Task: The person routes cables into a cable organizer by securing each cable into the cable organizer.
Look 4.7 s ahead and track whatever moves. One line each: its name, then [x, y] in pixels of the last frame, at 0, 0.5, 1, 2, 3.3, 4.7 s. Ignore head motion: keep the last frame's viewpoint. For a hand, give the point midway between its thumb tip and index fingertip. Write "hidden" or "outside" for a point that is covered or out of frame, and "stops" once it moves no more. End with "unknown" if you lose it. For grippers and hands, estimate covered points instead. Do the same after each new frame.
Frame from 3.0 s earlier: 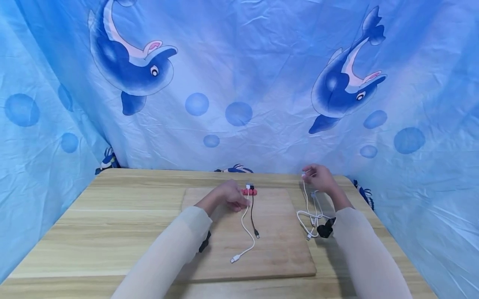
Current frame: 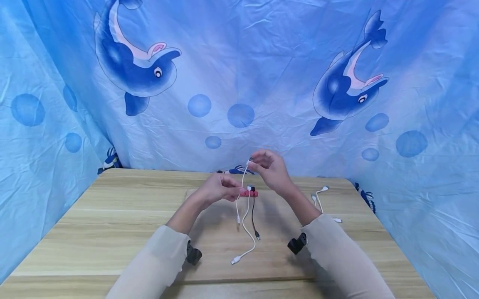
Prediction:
short thin white cable: [239, 195] [238, 205] [241, 209] [242, 213] stops
left hand: [238, 193] [235, 204] [239, 210] stops
right hand: [246, 162] [243, 176] [243, 183] [242, 187] [244, 182] [305, 184]

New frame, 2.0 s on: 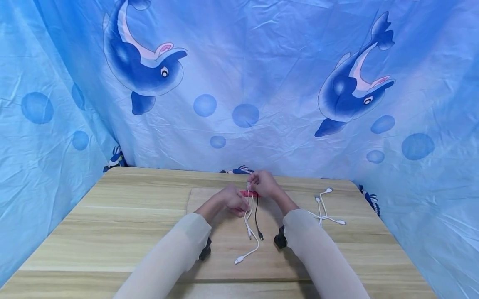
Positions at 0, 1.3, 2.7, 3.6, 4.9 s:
right hand: [245, 187] [248, 182] [309, 185] [314, 200] [313, 178]

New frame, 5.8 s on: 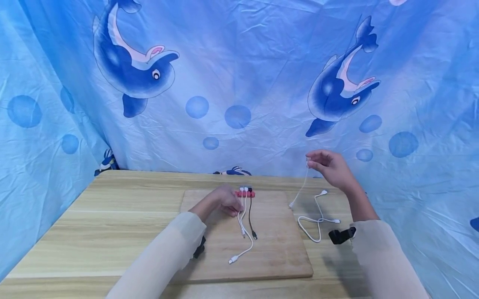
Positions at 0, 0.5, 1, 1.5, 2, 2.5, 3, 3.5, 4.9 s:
short white USB cable: [303, 185] [292, 181] [274, 181] [252, 181] [242, 186] [241, 197] [239, 205] [238, 210] [237, 213]
left hand: [238, 212] [235, 204] [238, 192] [242, 185] [238, 188] [237, 194] [236, 199] [235, 204] [234, 208]
right hand: [305, 161] [293, 156] [274, 152] [251, 153] [240, 159] [237, 166] [235, 176] [235, 182] [234, 187]

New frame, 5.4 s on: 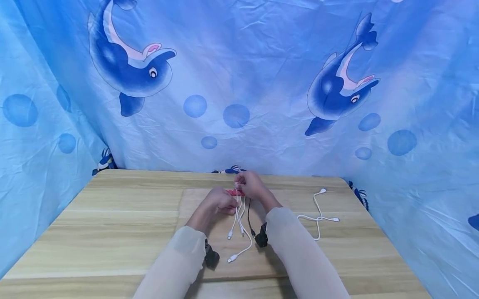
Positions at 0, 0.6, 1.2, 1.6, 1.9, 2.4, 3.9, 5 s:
long white USB cable: [314, 221] [314, 221] [314, 221] [314, 221] [314, 221] [314, 221] [304, 231] [305, 227]
right hand: [232, 186] [232, 186] [231, 187] [235, 182] [243, 178] [267, 177] [324, 189] [324, 180]

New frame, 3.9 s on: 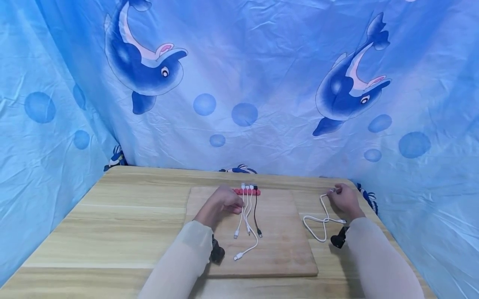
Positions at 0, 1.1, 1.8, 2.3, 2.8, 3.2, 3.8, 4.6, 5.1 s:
long white USB cable: [311, 229] [313, 226] [314, 223] [309, 215] [287, 182] [267, 183] hidden [221, 203] [215, 208]
left hand: [238, 206] [239, 204] [237, 205] [232, 200] [235, 195] [243, 189] [242, 193] [231, 198] [224, 186]
right hand: [331, 190] [332, 182] [330, 165] [323, 155] [312, 142] [288, 137] [249, 147] [231, 152] [233, 154]

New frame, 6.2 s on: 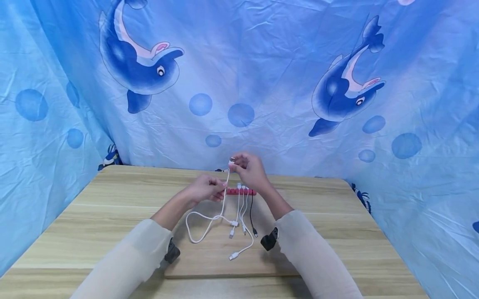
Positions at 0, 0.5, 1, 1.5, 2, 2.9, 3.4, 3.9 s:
long white USB cable: [192, 228] [194, 229] [205, 223] [207, 223] stops
left hand: [222, 190] [224, 203] [226, 208] stops
right hand: [225, 163] [228, 173] [231, 181] stops

